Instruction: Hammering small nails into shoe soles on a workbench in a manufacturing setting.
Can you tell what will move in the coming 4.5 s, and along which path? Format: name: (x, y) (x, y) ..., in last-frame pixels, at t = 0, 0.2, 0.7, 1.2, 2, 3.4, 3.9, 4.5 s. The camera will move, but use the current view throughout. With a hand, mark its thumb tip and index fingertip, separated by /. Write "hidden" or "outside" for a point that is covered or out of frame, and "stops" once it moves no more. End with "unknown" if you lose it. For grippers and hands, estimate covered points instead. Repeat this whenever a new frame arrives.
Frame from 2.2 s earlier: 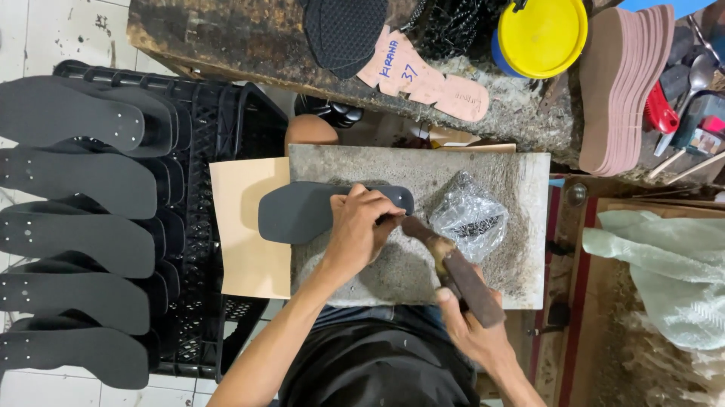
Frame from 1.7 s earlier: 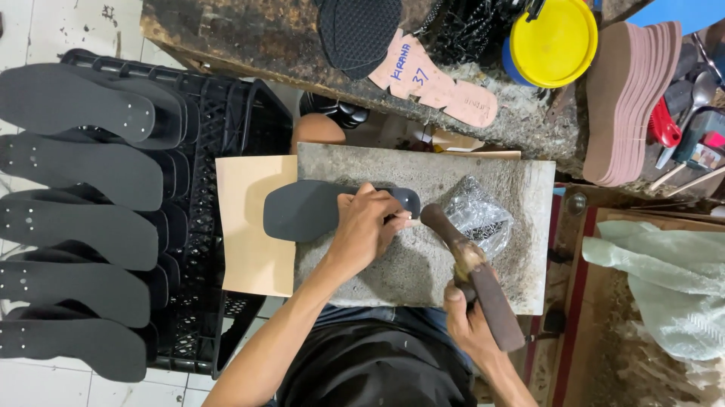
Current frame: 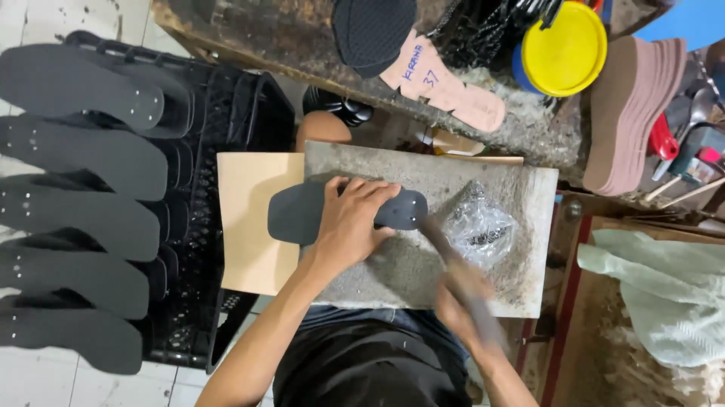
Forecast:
hammer with dark handle: (462, 280) (472, 282) (429, 258) (402, 296) (402, 296) (402, 296) (402, 296) (458, 287)
black heeled shoe sole: (338, 210) (335, 212) (338, 212) (354, 210) (354, 210) (354, 210) (341, 206) (340, 211)
left hand: (387, 229)/(395, 188) (388, 228)/(393, 190) (383, 231)/(392, 193) (469, 221)/(474, 205) (441, 207)/(452, 177) (420, 255)/(417, 230) (402, 214)/(398, 210) (408, 208)/(402, 213)
right hand: (445, 291)/(456, 282) (443, 292)/(444, 242) (421, 281)/(433, 275) (456, 265)/(471, 250) (472, 237)/(476, 230) (456, 233)/(464, 217) (406, 257)/(409, 248) (438, 298)/(446, 273)

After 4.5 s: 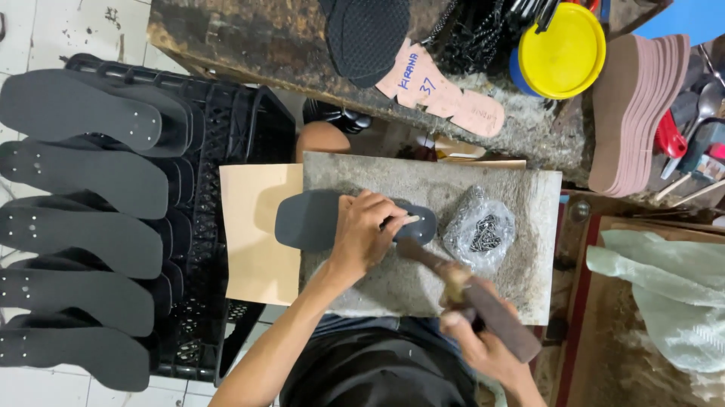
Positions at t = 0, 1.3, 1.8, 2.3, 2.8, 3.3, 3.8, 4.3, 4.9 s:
hammer with dark handle: (464, 294) (459, 254) (486, 285) (451, 256) (413, 294) (410, 298) (410, 298) (410, 298) (396, 291)
black heeled shoe sole: (342, 219) (347, 223) (341, 226) (344, 223) (347, 211) (360, 210) (366, 208) (370, 209) (358, 207)
left hand: (412, 214)/(405, 219) (387, 245)/(386, 202) (383, 243)/(386, 203) (384, 240)/(386, 201) (383, 228)/(384, 189) (393, 228)/(412, 210) (401, 222)/(417, 204) (442, 266)/(445, 258) (416, 220)/(410, 217)
right hand: (443, 307)/(452, 280) (448, 287)/(453, 268) (460, 295)/(458, 305) (452, 271)/(452, 254) (415, 306)/(430, 293) (480, 238)/(478, 227) (484, 232)/(479, 227) (456, 258)/(459, 233) (406, 291)/(415, 274)

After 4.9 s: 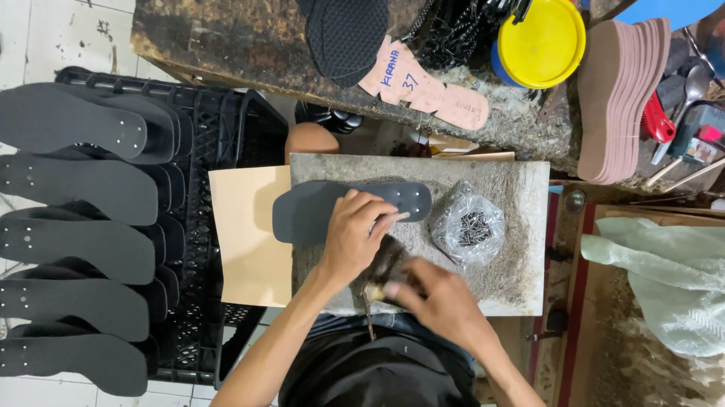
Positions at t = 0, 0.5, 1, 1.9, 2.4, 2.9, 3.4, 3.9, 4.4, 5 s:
hammer with dark handle: (385, 289) (448, 287) (444, 247) (443, 250) (466, 252) (435, 248) (393, 278) (367, 284) stops
black heeled shoe sole: (340, 207) (337, 209) (333, 207) (339, 221) (339, 217) (336, 218) (313, 220) (333, 210) (92, 255) (52, 187)
left hand: (400, 218)/(394, 215) (398, 212)/(398, 212) (394, 213)/(396, 218) (374, 225)/(377, 188) (372, 226)/(375, 189) (369, 225)/(374, 189) (348, 228)/(353, 199) (310, 273)/(296, 245) (147, 271)/(124, 255) (97, 196)/(79, 202)
right hand: (394, 288)/(403, 272) (426, 300)/(429, 284) (429, 267)/(435, 258) (432, 266)/(434, 267) (437, 265)/(438, 245) (408, 267)/(415, 253) (398, 292)/(414, 268) (382, 267)/(387, 236) (174, 283)/(170, 250) (115, 202)/(111, 178)

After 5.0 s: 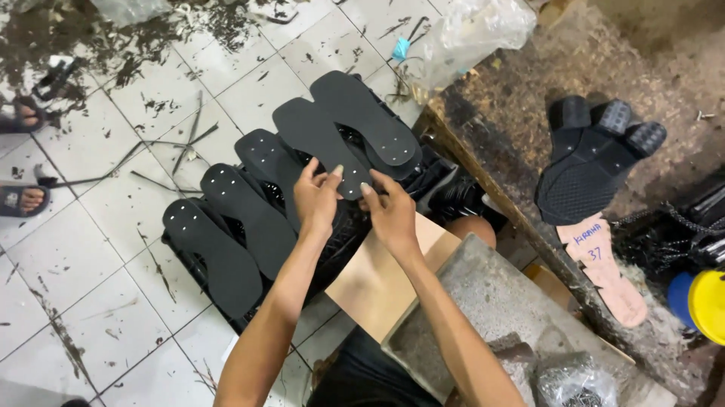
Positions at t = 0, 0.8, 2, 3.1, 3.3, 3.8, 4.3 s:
hammer with dark handle: (507, 364) (507, 364) (507, 364) hidden hidden outside outside
black heeled shoe sole: (596, 176) (619, 173) outside outside outside (510, 337) (493, 323)
left hand: (340, 171)/(315, 163) (475, 252)/(474, 232) (560, 390)/(545, 387) outside (567, 389)/(553, 378) (545, 371)/(553, 353) (512, 356)/(538, 352)
right hand: (366, 189)/(371, 172) (557, 189)/(622, 189) (570, 404)/(583, 379) outside outside/(591, 383) outside outside

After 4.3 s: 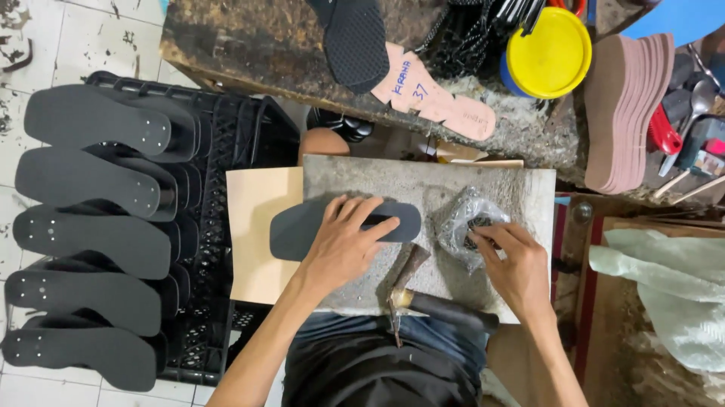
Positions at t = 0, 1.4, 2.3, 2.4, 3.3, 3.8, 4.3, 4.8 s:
hammer with dark handle: (421, 302) (411, 289) (477, 256) (455, 243) (533, 298) (440, 254) (477, 271) (427, 253)
left hand: (383, 239)/(399, 220) (412, 220)/(407, 218) (411, 207)/(407, 215) (412, 209)/(405, 219) (396, 241)/(390, 201) (388, 241)/(388, 201) (392, 239)/(384, 199) (387, 243)/(388, 200)
right hand: (475, 235)/(473, 231) (416, 288)/(421, 271) (458, 278)/(467, 263) (448, 267)/(454, 243) (487, 301)/(488, 289) (439, 267)/(439, 267) (452, 269)/(435, 228) (421, 275)/(428, 267)

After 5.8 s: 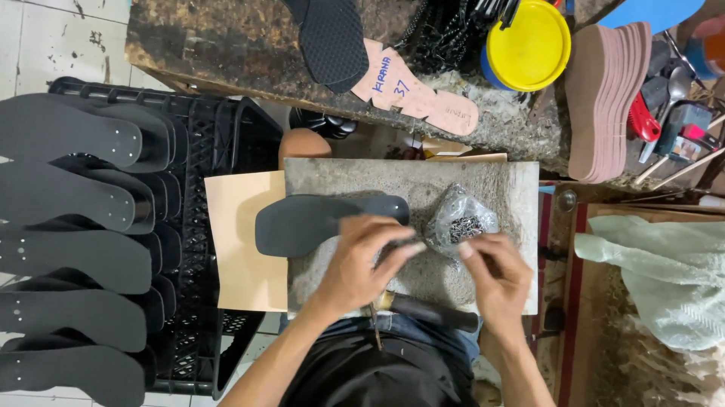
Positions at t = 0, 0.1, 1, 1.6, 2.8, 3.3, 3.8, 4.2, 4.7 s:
hammer with dark handle: (408, 306) (408, 306) (396, 302) (448, 269) (438, 255) (455, 297) (413, 259) (396, 306) (396, 306)
black heeled shoe sole: (326, 219) (326, 219) (325, 222) (323, 224) (324, 223) (320, 226) (322, 223) (322, 225) (335, 247)
left hand: (414, 248)/(414, 236) (423, 265)/(426, 255) (399, 225)/(396, 222) (394, 230)/(397, 227) (373, 237)/(373, 196) (370, 237)/(369, 199) (368, 235)/(372, 195) (355, 238)/(352, 198) (366, 251)/(378, 259)
right hand: (461, 248)/(457, 245) (442, 264)/(435, 258) (397, 324)/(409, 295) (441, 296)/(451, 280) (436, 280)/(434, 283) (436, 292)/(422, 240) (415, 276)/(422, 269) (426, 299)/(426, 282) (448, 240)/(450, 238)

